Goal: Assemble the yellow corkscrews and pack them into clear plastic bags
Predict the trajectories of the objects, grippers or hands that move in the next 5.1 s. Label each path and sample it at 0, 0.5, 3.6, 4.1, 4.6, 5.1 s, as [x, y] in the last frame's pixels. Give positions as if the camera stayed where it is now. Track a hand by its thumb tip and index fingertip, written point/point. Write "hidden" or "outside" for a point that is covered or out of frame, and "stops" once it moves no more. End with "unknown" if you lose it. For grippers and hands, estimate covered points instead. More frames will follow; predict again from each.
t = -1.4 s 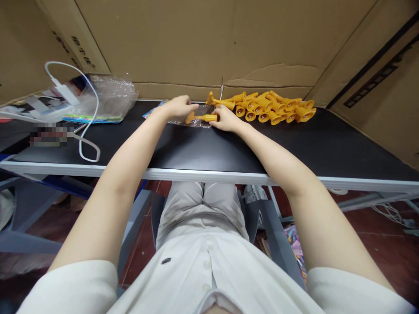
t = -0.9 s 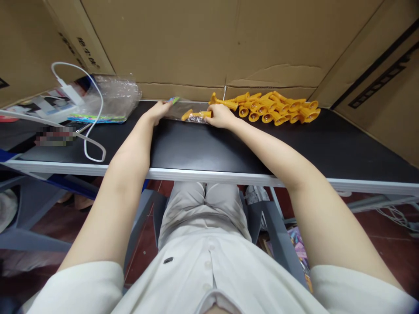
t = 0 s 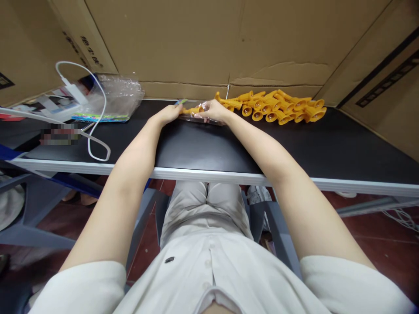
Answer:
yellow corkscrew: [191, 111] [191, 115] [188, 119] [190, 118] [188, 118] [186, 117]
left hand: [185, 103]/[181, 110] [183, 108]/[183, 111] [189, 111]/[190, 116] [190, 109]/[190, 115] [186, 109]/[187, 115] [184, 110]/[184, 114]
right hand: [186, 119]/[194, 114] [187, 126]/[189, 117] [186, 125]/[191, 123] [225, 105]/[226, 103] [232, 109]/[232, 103] [246, 99]/[246, 90]

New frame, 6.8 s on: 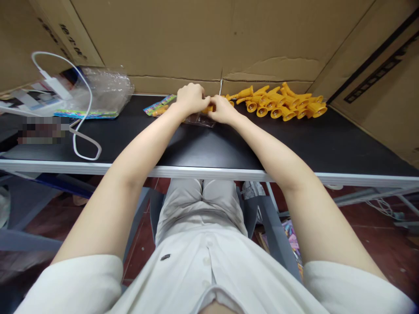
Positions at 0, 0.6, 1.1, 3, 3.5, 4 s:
clear plastic bag with colorful header: [185, 113] [192, 112] [193, 112] [190, 108] [191, 109] [192, 111]
yellow corkscrew: [162, 110] [182, 116] [186, 117] [178, 114] stops
yellow corkscrew: [209, 108] [192, 106] [193, 104] [181, 102] [181, 102] [187, 104]
yellow corkscrew: [228, 99] [228, 99] [228, 99] [223, 99] [225, 92] [219, 111]
left hand: [207, 98]/[202, 99] [176, 107]/[174, 102] [181, 105]/[183, 105] [168, 105]/[168, 102] [168, 107]/[167, 103] [183, 108]/[183, 104]
right hand: [206, 115]/[203, 108] [202, 116]/[202, 114] [200, 111]/[196, 107] [228, 102]/[231, 98] [213, 89]/[216, 86] [224, 119]/[221, 113]

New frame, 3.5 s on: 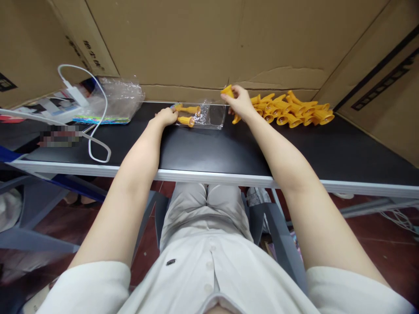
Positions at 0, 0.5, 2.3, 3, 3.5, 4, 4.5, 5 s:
yellow corkscrew: [185, 121] [185, 122] [193, 123] [195, 123] stops
yellow corkscrew: [188, 109] [193, 111] [200, 110] stops
yellow corkscrew: [232, 100] [225, 118] [205, 115] stops
left hand: [176, 113]/[175, 110] [190, 114]/[190, 111] [188, 103]/[187, 108] unknown
right hand: [220, 97]/[223, 94] [230, 125]/[226, 120] [216, 122]/[212, 119] [216, 122]/[213, 121] [239, 103]/[239, 101] [253, 111]/[254, 96] [250, 111]/[252, 98] [242, 101]/[241, 99]

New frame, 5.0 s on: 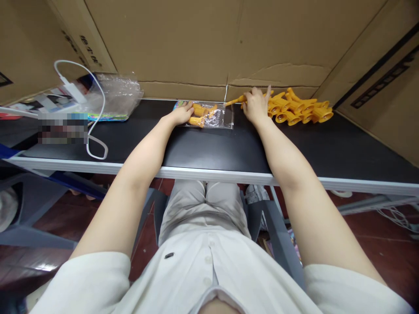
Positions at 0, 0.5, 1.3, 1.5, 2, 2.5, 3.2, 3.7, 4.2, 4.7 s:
yellow corkscrew: [238, 99] [237, 106] [233, 113] [235, 115] [221, 116] [216, 117] [206, 114] hidden hidden hidden
left hand: [193, 108]/[190, 102] [193, 108]/[190, 103] [187, 107]/[186, 101] [187, 106]/[185, 100] [191, 107]/[190, 101] [196, 100]/[196, 102] [193, 99]/[190, 98] [188, 101]/[193, 99] [188, 108]/[191, 101] [185, 108]/[188, 102]
right hand: [241, 98]/[240, 96] [241, 109]/[244, 103] [229, 116]/[231, 108] [232, 119]/[235, 117] [227, 122]/[227, 117] [213, 119]/[215, 114] [218, 120]/[217, 114] [219, 120]/[218, 116] [241, 105]/[239, 103] [235, 109]/[240, 109]

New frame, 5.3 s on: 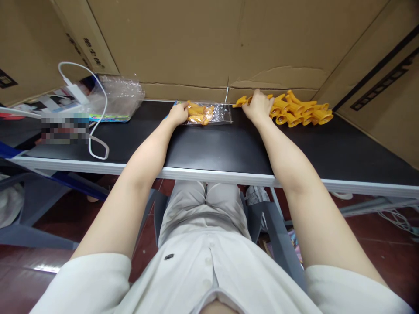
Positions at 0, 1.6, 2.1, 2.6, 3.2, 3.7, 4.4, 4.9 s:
clear plastic bag with colorful header: [204, 113] [205, 115] [207, 115] [206, 115] [206, 115] [202, 119] [211, 126] [210, 125]
yellow corkscrew: [244, 102] [218, 121] [214, 121] [209, 122] [208, 122] hidden hidden hidden
right hand: [244, 103]/[249, 97] [215, 118]/[215, 110] unknown

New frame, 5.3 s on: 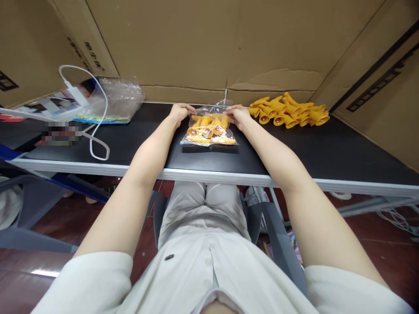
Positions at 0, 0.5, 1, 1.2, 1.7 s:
right hand: [228, 114]/[228, 109] [228, 116]/[227, 113] [217, 113]/[222, 111] [210, 117]/[214, 108] [205, 114]/[208, 108]

